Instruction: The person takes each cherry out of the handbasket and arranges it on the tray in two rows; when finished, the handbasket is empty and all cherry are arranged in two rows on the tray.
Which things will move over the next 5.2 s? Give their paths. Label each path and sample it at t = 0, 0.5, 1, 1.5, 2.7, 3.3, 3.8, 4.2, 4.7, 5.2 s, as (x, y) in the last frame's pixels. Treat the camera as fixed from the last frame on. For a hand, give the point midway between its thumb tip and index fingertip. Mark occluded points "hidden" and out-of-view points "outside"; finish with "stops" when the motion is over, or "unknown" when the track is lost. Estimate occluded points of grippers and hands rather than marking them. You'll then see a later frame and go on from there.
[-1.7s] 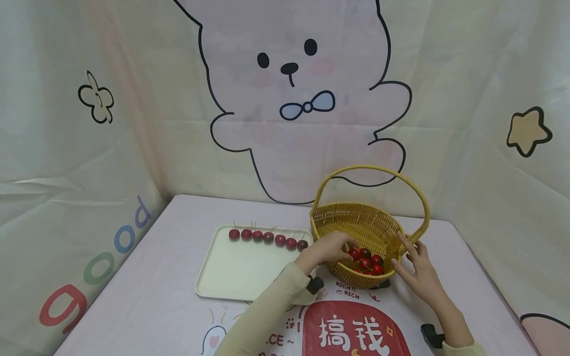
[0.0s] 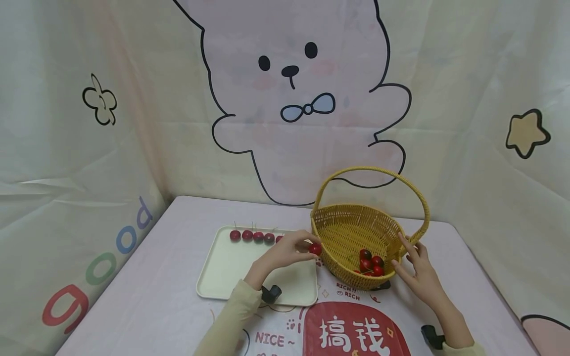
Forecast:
red cherry: (315, 249) (304, 251) (302, 263) stops
red cherry: (365, 255) (365, 255) (365, 255) (365, 255) (365, 255) (365, 255) (365, 255) (365, 255) (366, 252) (364, 243)
left hand: (323, 252) (312, 254) (308, 267) (309, 268) (323, 255) (357, 253) (371, 252) (375, 253) (376, 254) (374, 245)

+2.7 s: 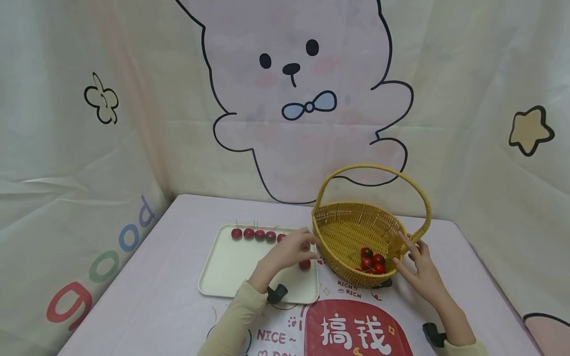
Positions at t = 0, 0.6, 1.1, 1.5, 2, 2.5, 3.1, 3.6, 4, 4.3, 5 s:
red cherry: (367, 253) (367, 253) (367, 253) (367, 253) (367, 251) (365, 242) (352, 238) (343, 239) (334, 241) (324, 240) (300, 244)
left hand: (324, 253) (358, 251) (372, 250) (376, 252) (377, 253) (375, 243) (364, 242) (353, 241) (341, 241) (333, 242) (305, 246)

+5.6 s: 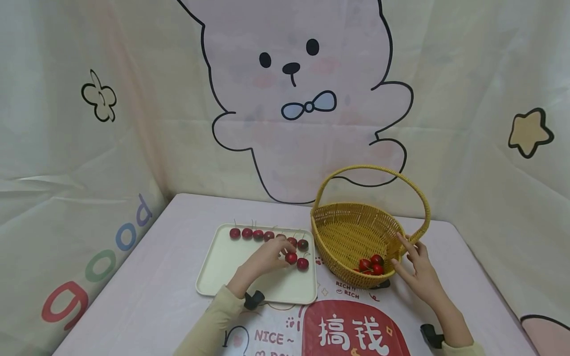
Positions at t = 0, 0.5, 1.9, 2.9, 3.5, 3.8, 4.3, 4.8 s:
red cherry: (364, 264) (364, 264) (364, 264) (364, 264) (364, 266) (363, 265) (365, 253) (360, 251)
left hand: (296, 260) (294, 264) (327, 257) (363, 265) (371, 267) (371, 270) (373, 259) (369, 254)

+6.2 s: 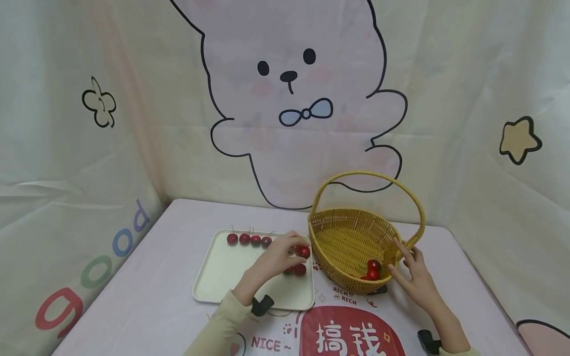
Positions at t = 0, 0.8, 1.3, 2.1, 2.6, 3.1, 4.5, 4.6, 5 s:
red cherry: (304, 252) (278, 256) (276, 261) (275, 263) hidden hidden (274, 264) stops
left hand: (312, 255) (284, 259) (282, 264) (282, 266) (291, 260) (318, 262) (380, 263) (382, 265) (387, 269)

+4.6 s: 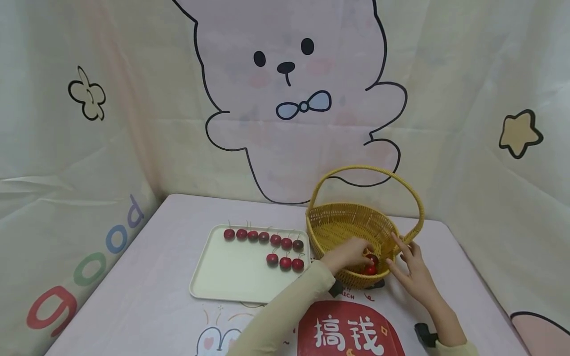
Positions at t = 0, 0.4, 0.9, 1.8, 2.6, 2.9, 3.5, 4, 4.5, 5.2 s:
dark red cherry: (372, 260) (374, 257) (374, 258) (374, 261) (366, 255) (358, 254) (335, 254) (310, 249) (286, 249) (261, 249)
left hand: (380, 260) (385, 264) (387, 268) (386, 270) (378, 259) (369, 256) (344, 257) (317, 252) (292, 252) (267, 252)

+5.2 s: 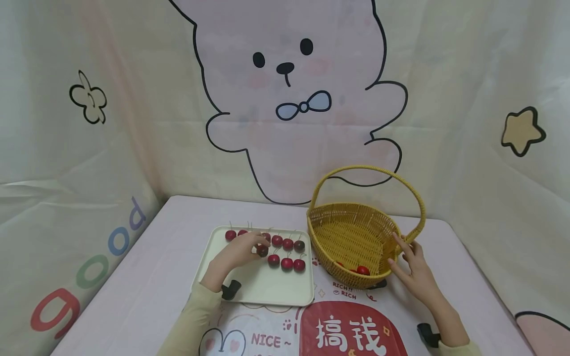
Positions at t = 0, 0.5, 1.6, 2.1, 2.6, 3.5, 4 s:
left hand: (268, 253) (265, 259) (271, 256) (291, 258) (321, 261) (350, 259) (346, 262)

